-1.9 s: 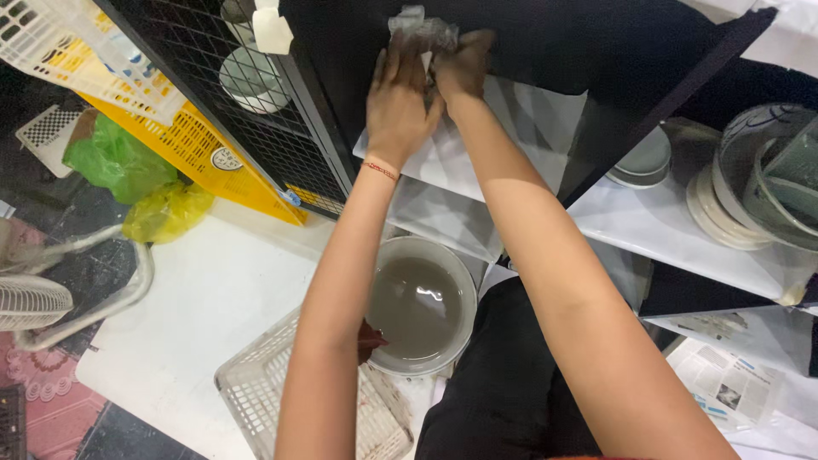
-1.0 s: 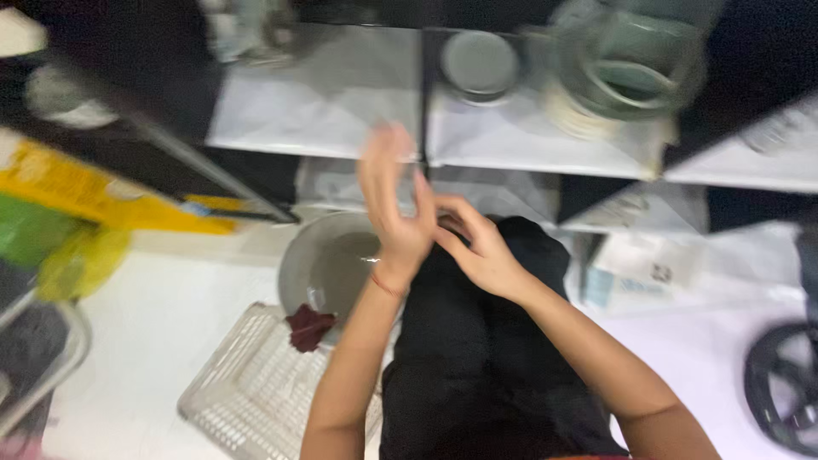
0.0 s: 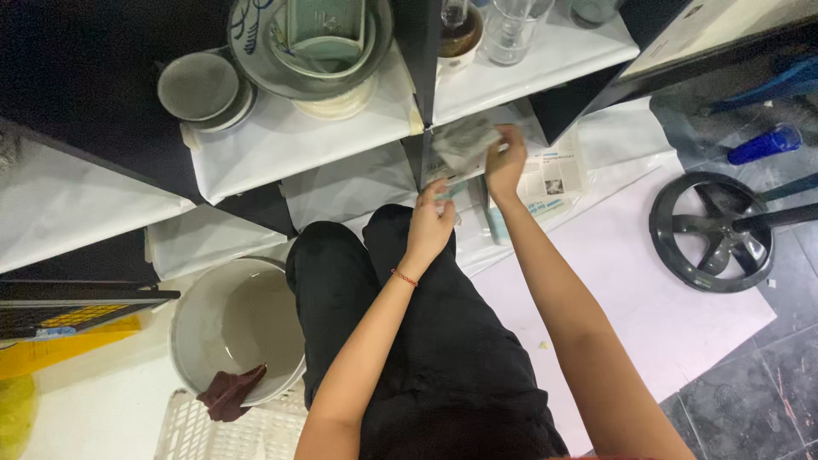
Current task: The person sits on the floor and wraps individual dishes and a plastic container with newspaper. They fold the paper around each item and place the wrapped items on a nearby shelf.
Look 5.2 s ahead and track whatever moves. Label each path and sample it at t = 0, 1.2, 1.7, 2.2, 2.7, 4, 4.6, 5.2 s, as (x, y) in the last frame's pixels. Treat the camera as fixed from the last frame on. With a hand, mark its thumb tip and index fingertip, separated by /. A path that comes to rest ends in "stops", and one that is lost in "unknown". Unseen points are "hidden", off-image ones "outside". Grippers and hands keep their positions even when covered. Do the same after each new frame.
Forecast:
newspaper sheet: (463, 151) (439, 282) (312, 260) (269, 260) (279, 247) (358, 316) (392, 320) (423, 341)
small gray dish: (199, 86) (199, 86) (199, 86) (197, 67) (180, 58) hidden hidden hidden
left hand: (450, 203)/(443, 180) (402, 227)/(389, 237) (271, 232)/(296, 211) (271, 238)/(269, 219) (298, 227)/(279, 212) (401, 309)/(391, 265) (381, 282)/(416, 261) (421, 301)/(425, 280)
right hand: (495, 144)/(497, 128) (500, 247)/(513, 228) (265, 162)/(255, 142) (229, 94)/(224, 88) (216, 80)/(203, 71) (415, 332)/(387, 307) (427, 348)/(420, 339) (419, 321)/(399, 311)

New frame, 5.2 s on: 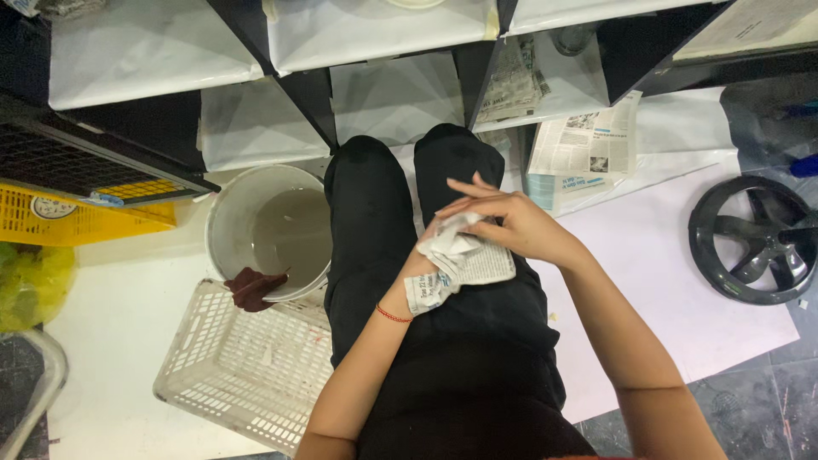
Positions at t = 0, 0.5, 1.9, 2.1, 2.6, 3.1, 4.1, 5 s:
newspaper sheet: (458, 259) (452, 241) (444, 234) (449, 240) (481, 218) (482, 220) (394, 165) (77, 15)
left hand: (458, 230)/(465, 212) (457, 224)/(456, 180) (448, 216)/(441, 182) (453, 226)/(453, 190) (452, 252)/(461, 243) (468, 227)/(458, 231) (382, 182)/(407, 147) (92, 66)/outside
right hand: (461, 235)/(443, 222) (482, 260)/(473, 212) (483, 221)/(485, 215) (480, 233)/(481, 214) (509, 207)/(504, 194) (493, 228)/(498, 209) (418, 175)/(401, 156) (114, 1)/(131, 28)

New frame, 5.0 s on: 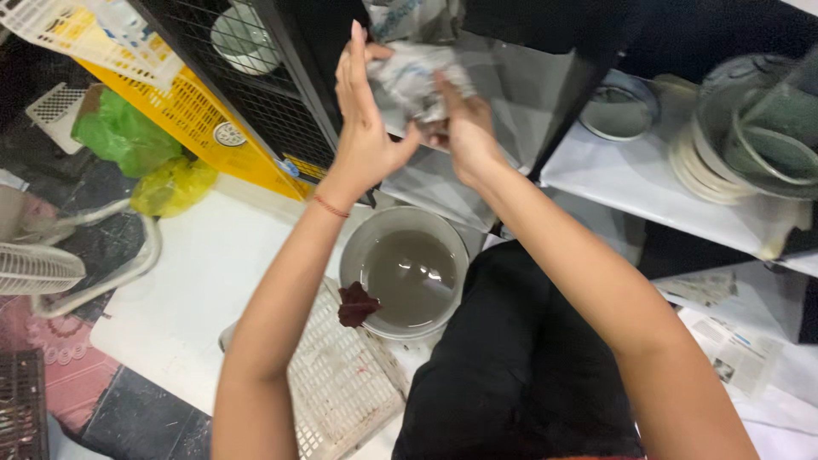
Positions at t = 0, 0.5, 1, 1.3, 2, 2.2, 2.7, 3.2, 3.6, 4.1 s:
newspaper sheet: (419, 79) outside (401, 4) outside (418, 2) outside outside stops
newspaper sheet with blue headline: hidden hidden hidden hidden hidden hidden (701, 286) (701, 286) (701, 286) (675, 296)
left hand: (407, 123)/(358, 37) (443, 28)/(427, 1) (401, 28)/outside (409, 26)/outside (428, 29)/outside (414, 13)/outside (444, 76)/(430, 33) (529, 209)/(524, 168) (671, 365)/(678, 335) (677, 378)/(683, 358)
right hand: (446, 75)/(436, 92) outside/(471, 20) outside outside (430, 9)/outside (433, 2)/outside (434, 163)/(462, 116) (510, 276)/(509, 255) (698, 318)/(695, 311) (699, 279)/(715, 275)

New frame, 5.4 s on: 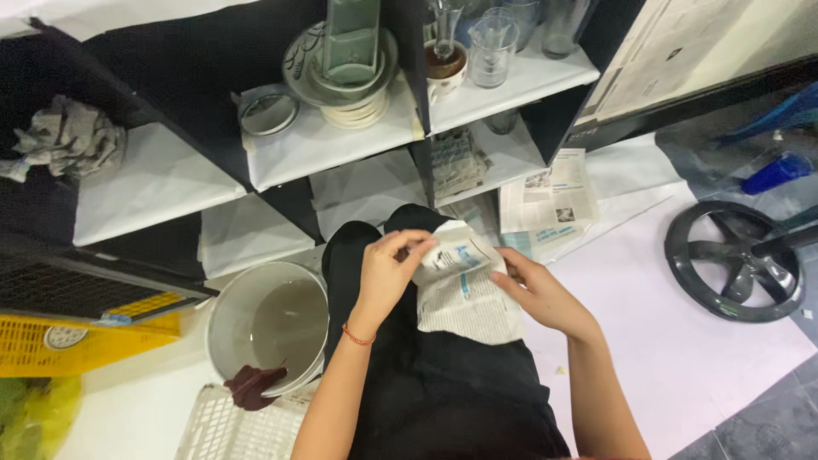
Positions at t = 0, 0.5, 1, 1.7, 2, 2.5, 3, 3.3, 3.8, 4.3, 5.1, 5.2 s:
newspaper sheet with blue headline: (463, 281) (416, 262) (389, 273) (297, 254) (318, 261) (404, 330) (441, 330) (427, 329) (429, 293) (422, 298) (433, 303) (441, 306)
small blue-rimmed dish: (268, 111) (268, 111) (268, 111) (267, 105) (263, 110) (389, 261) (467, 283) (453, 274) (475, 277) (424, 285) (436, 300) (438, 302)
left hand: (432, 244)/(429, 236) (383, 233)/(382, 231) (355, 264)/(350, 223) (305, 242)/(262, 216) (298, 250)/(282, 217) (407, 285)/(407, 280) (438, 286)/(439, 251) (457, 296)/(430, 239) (431, 288)/(420, 245) (466, 330)/(476, 328) (436, 332)/(445, 328) (411, 310)/(403, 292)
right hand: (492, 278)/(485, 259) (457, 276)/(452, 238) (392, 217)/(396, 212) (285, 128)/(283, 118) (290, 125)/(284, 117) (395, 283)/(406, 271) (472, 289)/(485, 292) (467, 288)/(469, 277) (483, 293)/(489, 288) (439, 294)/(441, 291) (454, 326)/(451, 318) (452, 329)/(449, 320)

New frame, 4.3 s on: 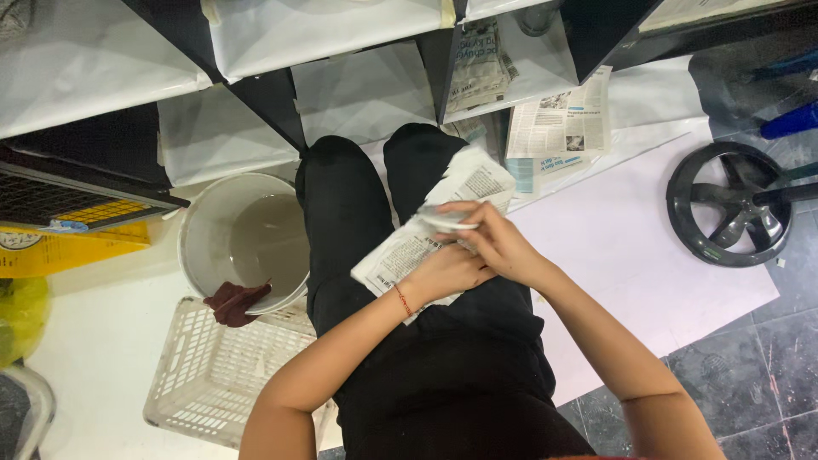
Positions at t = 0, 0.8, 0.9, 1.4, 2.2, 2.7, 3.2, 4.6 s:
newspaper sheet with blue headline: (435, 230) (451, 238) (461, 242) (467, 236) (487, 236) (457, 245) (458, 245) (469, 244)
small blue-rimmed dish: (447, 218) (455, 235) (458, 237) (464, 242) hidden hidden hidden hidden
left hand: (480, 267)/(490, 265) (452, 270)/(463, 267) (427, 244)/(420, 223) (418, 229)/(416, 216) (472, 264)/(476, 229) (436, 252)/(427, 227) (450, 222)/(443, 212) (457, 226)/(448, 218)
right hand: (462, 229)/(465, 226) (472, 264)/(469, 255) (468, 267)/(467, 257) (471, 274)/(472, 266) (515, 237)/(502, 226) (468, 287)/(446, 242) (494, 280)/(477, 259) (471, 238)/(475, 222)

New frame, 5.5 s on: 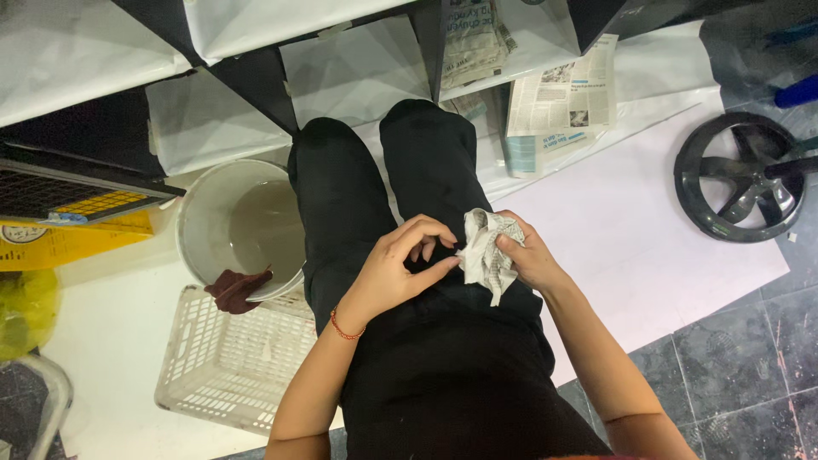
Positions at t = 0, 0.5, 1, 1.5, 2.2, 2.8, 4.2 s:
newspaper sheet with blue headline: (489, 252) (487, 252) (487, 245) (490, 249) (492, 252) (485, 256) (485, 223)
left hand: (458, 266)/(454, 243) (461, 257)/(454, 250) (444, 241)/(446, 235) (446, 260)/(445, 250) (430, 242)/(426, 225) (443, 239)/(437, 233) (479, 244)/(485, 206)
right hand: (500, 236)/(485, 226) (498, 235)/(483, 229) (495, 231)/(484, 222) (496, 234)/(483, 230) (503, 236)/(494, 233) (500, 244)/(500, 235) (492, 215)/(494, 211)

